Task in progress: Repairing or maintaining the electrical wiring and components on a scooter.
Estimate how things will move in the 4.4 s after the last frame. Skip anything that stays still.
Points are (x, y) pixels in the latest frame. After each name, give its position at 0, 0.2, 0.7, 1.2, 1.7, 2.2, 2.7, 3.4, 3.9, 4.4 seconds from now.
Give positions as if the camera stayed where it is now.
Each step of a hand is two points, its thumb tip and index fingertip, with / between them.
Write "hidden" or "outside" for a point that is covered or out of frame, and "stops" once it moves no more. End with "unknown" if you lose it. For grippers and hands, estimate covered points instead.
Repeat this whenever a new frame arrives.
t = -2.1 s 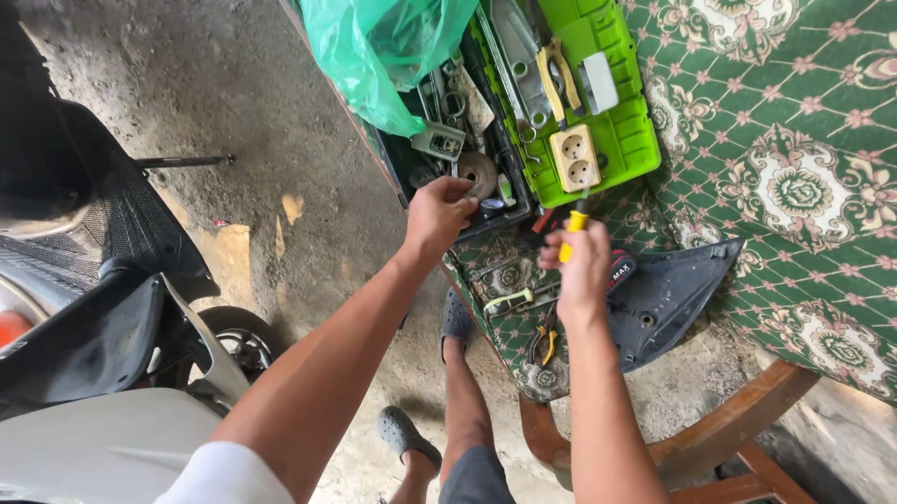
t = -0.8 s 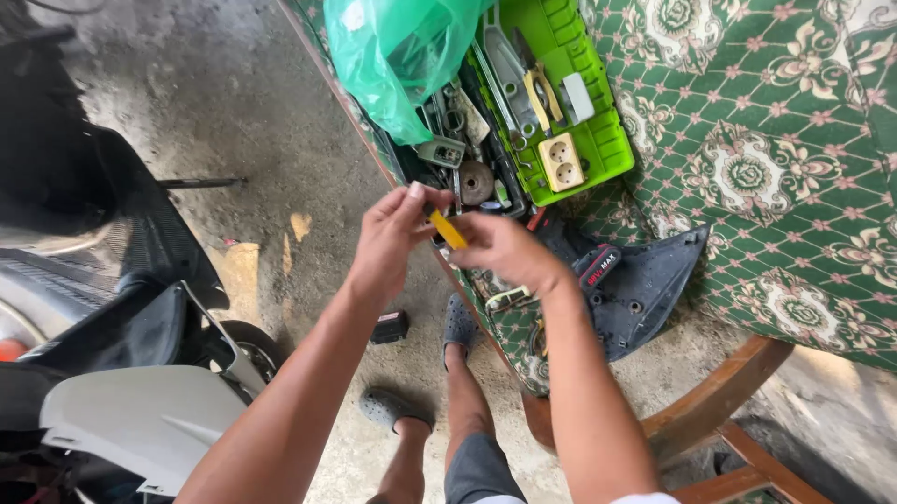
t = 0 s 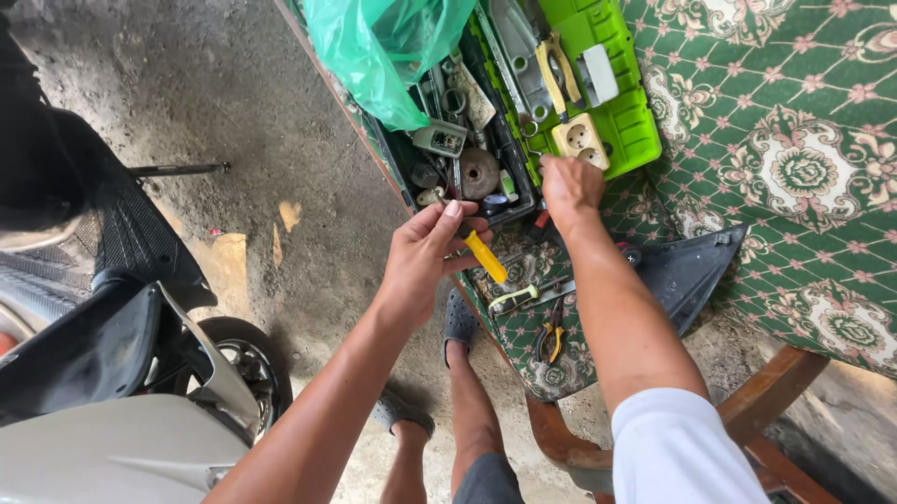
yellow-handled screwdriver: (478, 248) (485, 249) (447, 275) outside outside outside outside outside outside outside
small metal screw: (534, 155) (537, 152) (480, 223) (184, 450) outside outside outside outside outside outside
left hand: (454, 208)/(475, 209) (461, 205)/(481, 208) (457, 215)/(472, 226) (169, 466)/(199, 456) outside outside outside outside outside outside
right hand: (549, 167)/(543, 165) (549, 166)/(548, 169) (488, 226)/(483, 221) (209, 469)/(194, 447) outside outside outside outside outside outside

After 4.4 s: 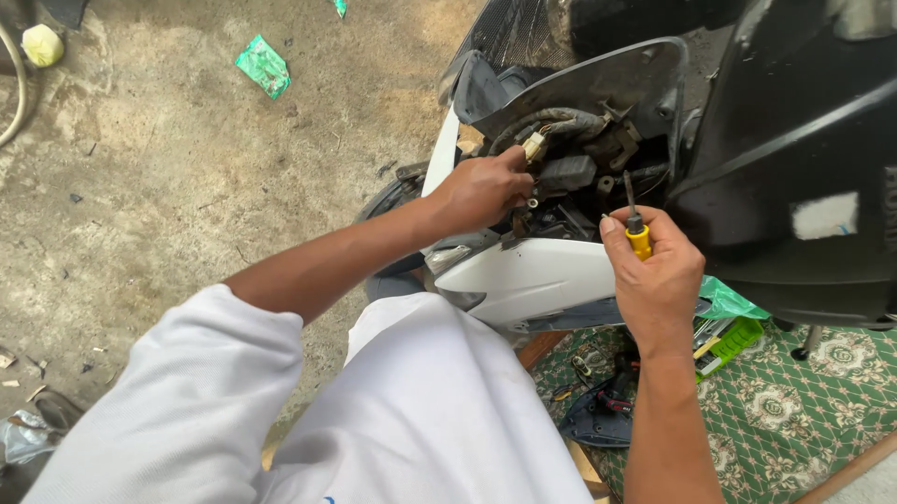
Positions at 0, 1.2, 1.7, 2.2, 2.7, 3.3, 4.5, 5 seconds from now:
yellow-handled screwdriver: (636, 230) (655, 260) (632, 345) (640, 420) (631, 384) (555, 270) (569, 248) (560, 243)
red wire with ring terminal: (526, 202) (538, 215) (547, 251) (556, 245) (556, 266) (573, 223) (559, 218) (567, 217)
left hand: (517, 202)/(521, 196) (528, 195)/(540, 186) (541, 252)/(547, 238) (553, 246)/(550, 239) (536, 276)/(547, 272) (564, 220)/(572, 214) (554, 223)/(556, 218) (555, 217)/(556, 217)
right hand: (608, 219)/(612, 223) (629, 268)/(620, 263) (610, 338)/(604, 327) (615, 410)/(611, 401) (608, 366)/(603, 356) (552, 236)/(541, 244) (573, 219)/(562, 223) (567, 219)/(556, 223)

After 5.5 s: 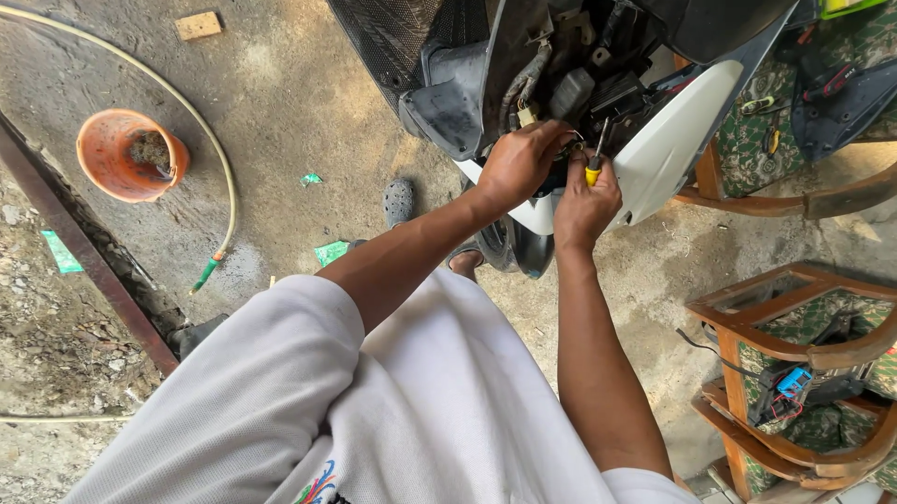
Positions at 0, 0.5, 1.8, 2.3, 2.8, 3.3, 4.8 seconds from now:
yellow-handled screwdriver: (594, 165) (595, 166) (595, 165) (595, 162) (597, 160) (588, 156) (593, 147)
left hand: (565, 142)/(569, 125) (560, 143)/(565, 135) (552, 143)/(561, 128) (554, 143)/(565, 134) (555, 151)/(562, 136) (557, 151)/(562, 139) (565, 154)/(565, 146)

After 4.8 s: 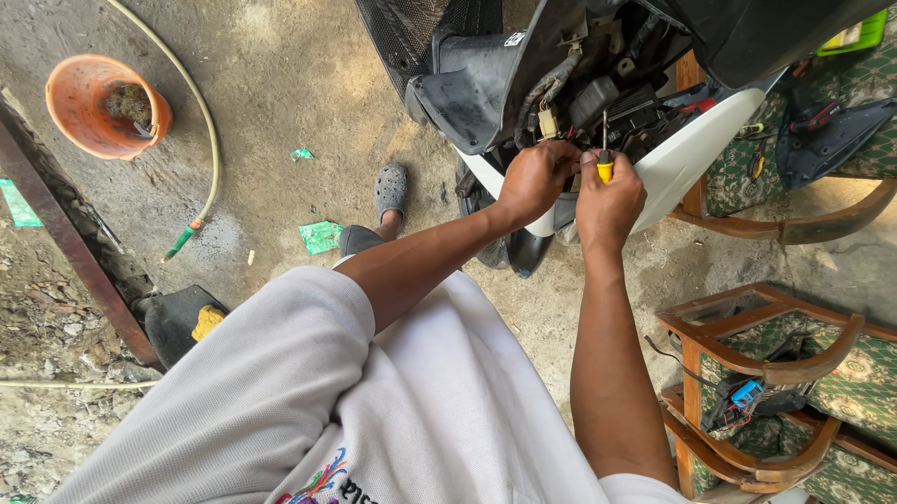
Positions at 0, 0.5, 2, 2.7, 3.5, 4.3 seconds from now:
yellow-handled screwdriver: (605, 161) (603, 157) (741, 206) (762, 217) (758, 210) (749, 201)
red wire with ring terminal: (576, 160) (579, 154) (573, 131) (558, 122) hidden hidden
left hand: (575, 164)/(576, 157) (573, 167)/(575, 161) (566, 143)/(569, 132) (542, 135)/(547, 121) (553, 131)/(559, 114) (558, 131)/(562, 113)
right hand: (588, 154)/(593, 158) (592, 156)/(596, 158) (710, 211)/(712, 185) (745, 194)/(735, 202) (745, 178)/(732, 191) (731, 172)/(720, 188)

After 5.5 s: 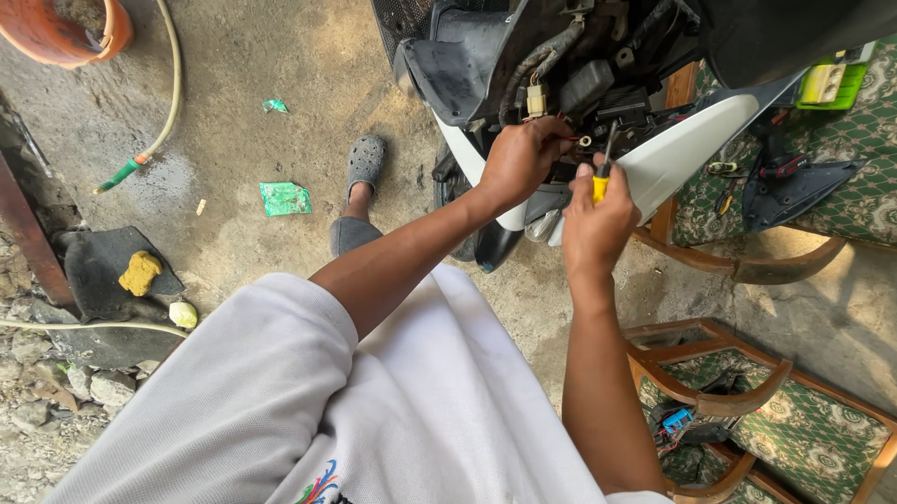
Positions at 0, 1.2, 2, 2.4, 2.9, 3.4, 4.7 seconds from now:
yellow-handled screwdriver: (603, 174) (600, 159) (601, 161) (603, 153) (609, 149) (616, 147) (606, 150)
left hand: (565, 144)/(567, 132) (572, 142)/(571, 137) (560, 139)/(561, 133) (569, 141)/(569, 133) (577, 137)/(584, 138) (578, 135)/(586, 143) (570, 135)/(575, 136)
right hand: (580, 165)/(586, 161) (581, 159)/(582, 158) (584, 163)/(582, 163) (581, 149)/(587, 141) (587, 141)/(583, 145) (590, 141)/(586, 145) (582, 142)/(576, 148)

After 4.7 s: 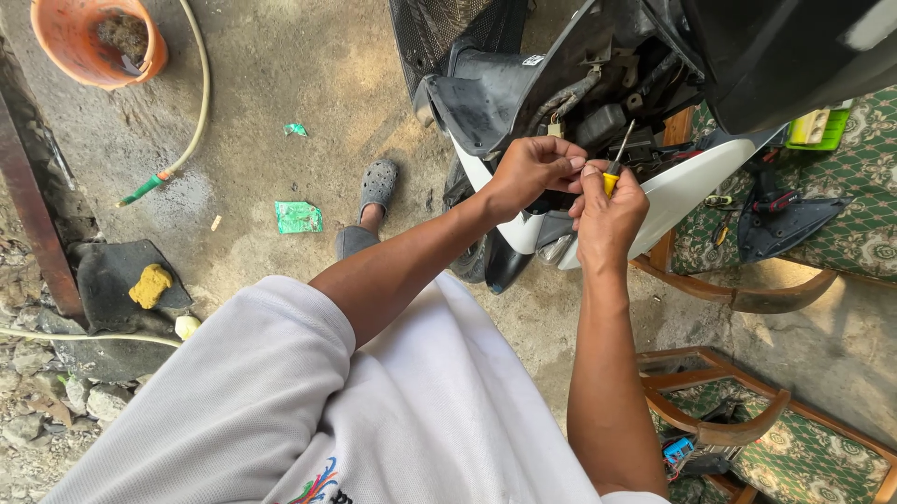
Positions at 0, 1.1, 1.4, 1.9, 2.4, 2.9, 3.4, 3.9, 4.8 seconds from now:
yellow-handled screwdriver: (612, 172) (654, 210) (648, 215) (645, 223) (642, 228) (636, 222) (641, 230) (648, 233) (623, 281)
red wire with ring terminal: (583, 167) (620, 187) (620, 198) (627, 205) (622, 213) (614, 215) (608, 210) (622, 201) (599, 221)
left hand: (578, 158)/(583, 159) (612, 185)/(607, 180) (619, 200)/(617, 189) (627, 203)/(615, 201) (624, 208)/(611, 215) (629, 211)/(603, 215) (600, 209)/(602, 199) (600, 196)/(602, 189) (593, 213)/(590, 210)
right hand: (590, 164)/(584, 170) (636, 198)/(629, 201) (634, 205)/(626, 207) (634, 210)/(623, 212) (628, 217)/(616, 219) (621, 213)/(609, 221) (628, 217)/(617, 219) (636, 221)/(625, 222) (615, 267)/(620, 257)

